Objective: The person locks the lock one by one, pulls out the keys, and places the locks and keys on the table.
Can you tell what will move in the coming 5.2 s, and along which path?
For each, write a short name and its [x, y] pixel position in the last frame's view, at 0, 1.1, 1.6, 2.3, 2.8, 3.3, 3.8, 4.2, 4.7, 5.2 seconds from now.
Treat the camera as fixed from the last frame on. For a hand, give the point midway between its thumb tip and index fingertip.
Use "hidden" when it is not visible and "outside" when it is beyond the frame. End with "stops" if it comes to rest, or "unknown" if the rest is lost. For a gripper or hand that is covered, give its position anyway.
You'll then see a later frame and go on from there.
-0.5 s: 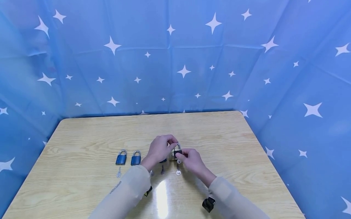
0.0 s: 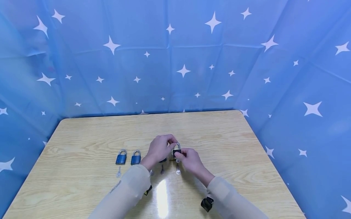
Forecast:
small black padlock: [177, 152] [178, 154] [183, 149] [182, 149] [182, 149] [184, 146] [184, 147] [189, 151] [191, 153] [191, 153]
small silver key: [178, 161] [180, 161] [184, 157] [183, 156] [183, 156] [186, 158] [188, 161] [191, 165] [194, 167] [194, 166]
left hand: [181, 144] [182, 147] [181, 156] [188, 157] [188, 156] [191, 162] [193, 166] [196, 170] [199, 172] [199, 172]
right hand: [180, 155] [182, 157] [186, 151] [186, 149] [186, 149] [187, 146] [189, 147] [198, 154] stops

